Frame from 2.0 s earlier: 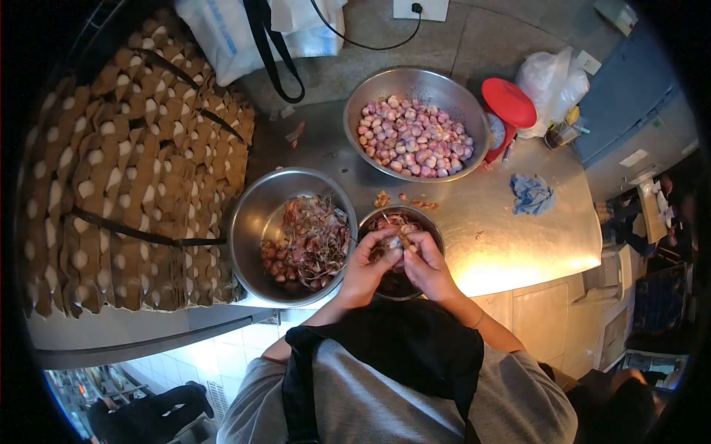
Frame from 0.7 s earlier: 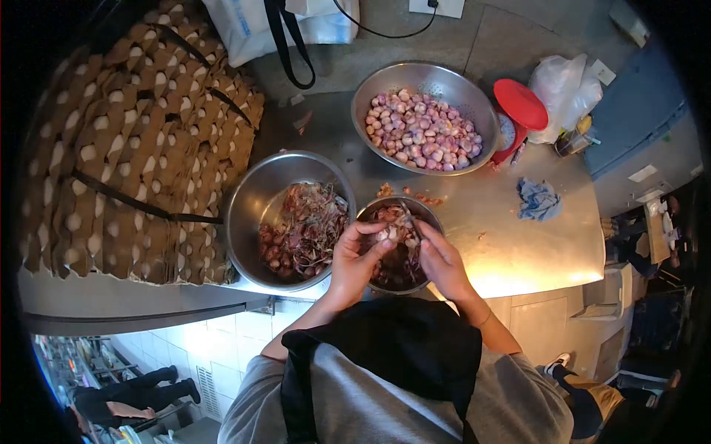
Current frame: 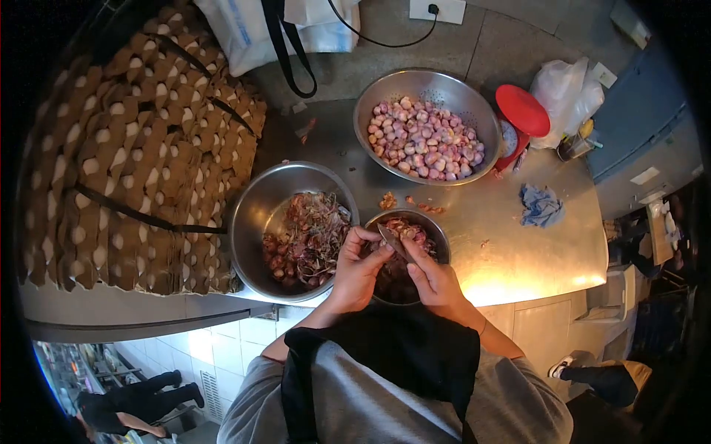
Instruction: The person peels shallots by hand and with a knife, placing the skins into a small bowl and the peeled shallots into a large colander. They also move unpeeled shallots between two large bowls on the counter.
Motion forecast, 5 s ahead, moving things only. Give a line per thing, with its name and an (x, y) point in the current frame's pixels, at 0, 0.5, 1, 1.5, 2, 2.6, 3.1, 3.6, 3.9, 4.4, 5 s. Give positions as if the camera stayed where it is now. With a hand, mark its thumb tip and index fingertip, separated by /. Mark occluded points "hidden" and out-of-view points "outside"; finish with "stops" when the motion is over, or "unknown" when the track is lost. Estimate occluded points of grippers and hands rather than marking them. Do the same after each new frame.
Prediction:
small paring knife: (393, 242) (415, 232) (409, 233) (406, 249) (400, 244) (398, 233) (414, 230) (396, 243) (414, 229) (396, 241) (403, 237)
left hand: (388, 247)/(376, 240) (390, 248)/(383, 239) (389, 247)/(385, 237) (391, 243)/(391, 229) (397, 253)/(394, 237) (396, 250)/(395, 230) (393, 250)/(384, 230) (398, 262)/(392, 242) stops
right hand: (413, 267)/(407, 240) (426, 258)/(420, 238) (425, 257)/(421, 233) (424, 271)/(419, 244) (419, 269)/(419, 236) (411, 256)/(408, 245) (425, 254)/(422, 226) (418, 268)/(411, 246) (429, 249)/(420, 231) (417, 267)/(411, 241) (418, 264)/(408, 243)

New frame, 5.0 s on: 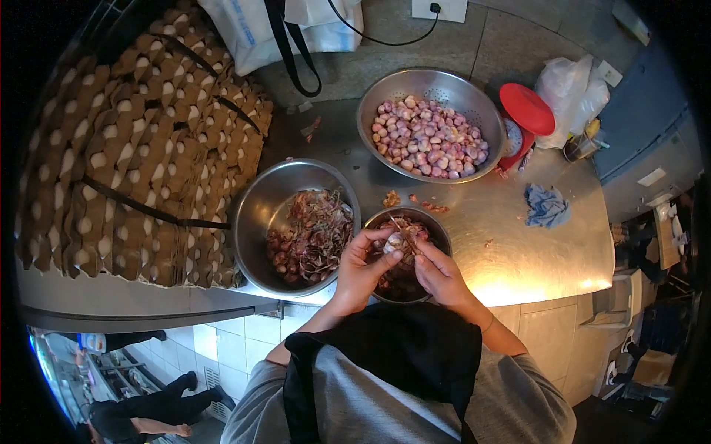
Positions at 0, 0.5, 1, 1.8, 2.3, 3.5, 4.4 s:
small paring knife: (402, 233) (416, 224) (404, 229) (404, 231) (403, 233) (409, 226) (401, 236)
left hand: (398, 255)/(393, 234) (389, 244)/(389, 225) (392, 248)/(393, 227) (391, 254)/(371, 216) (388, 252)/(371, 219) (386, 240)/(383, 221) (384, 242)/(385, 234)
right hand: (417, 260)/(408, 239) (425, 249)/(418, 229) (423, 256)/(411, 237) (417, 258)/(409, 235) (420, 260)/(407, 239) (424, 254)/(414, 230) (419, 264)/(409, 241)

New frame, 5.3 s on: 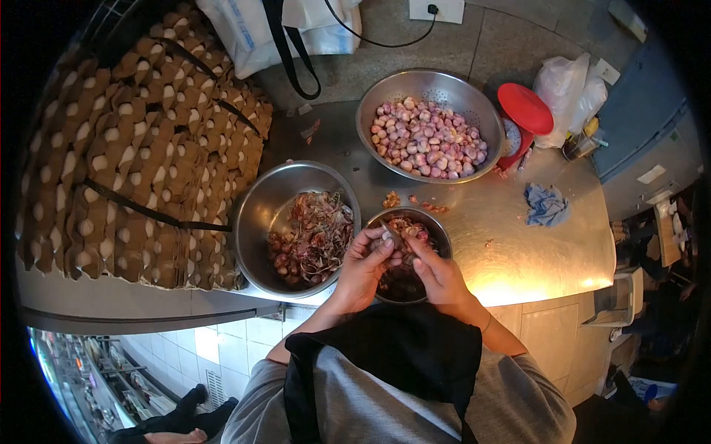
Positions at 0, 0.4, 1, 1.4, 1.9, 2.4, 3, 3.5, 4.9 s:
small paring knife: (396, 238) (414, 219) (397, 237) (418, 223) (394, 235) (396, 234) (400, 240) (406, 223) (417, 231)
pale pink shallot: (388, 238) (395, 239) (390, 238) (393, 242) (392, 243) (395, 245) (391, 239) (393, 240) (402, 120)
left hand: (384, 243)/(386, 231) (384, 242)/(393, 230) (386, 243)/(388, 227) (388, 246)/(391, 229) (389, 245)/(393, 233) (390, 244)/(393, 233) (387, 243)/(389, 228) (389, 244)/(392, 231) (404, 122)/(408, 113)
right hand: (417, 262)/(411, 237) (429, 245)/(423, 223) (417, 262)/(409, 238) (430, 245)/(424, 218) (414, 263)/(411, 237) (417, 262)/(413, 237) (417, 265)/(411, 236) (425, 251)/(419, 231) (429, 257)/(419, 238)

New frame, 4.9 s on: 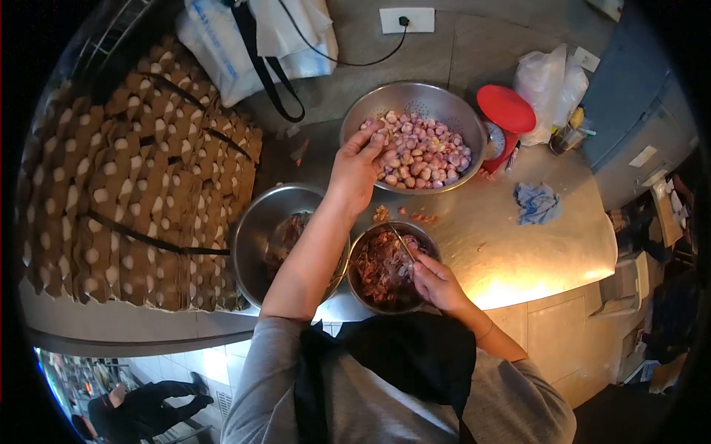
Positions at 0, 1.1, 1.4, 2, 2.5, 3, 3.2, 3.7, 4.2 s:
small paring knife: (402, 243) (398, 242) (382, 255) (388, 254) (383, 253) (379, 250) (399, 246) stops
left hand: (379, 139)/(383, 129) (373, 257)/(380, 239) (372, 256)/(379, 240) (370, 254)/(378, 240) (371, 252)/(378, 239) (371, 253)/(378, 242) (375, 256)/(382, 242) (379, 256)/(382, 238) (381, 258)/(382, 237)

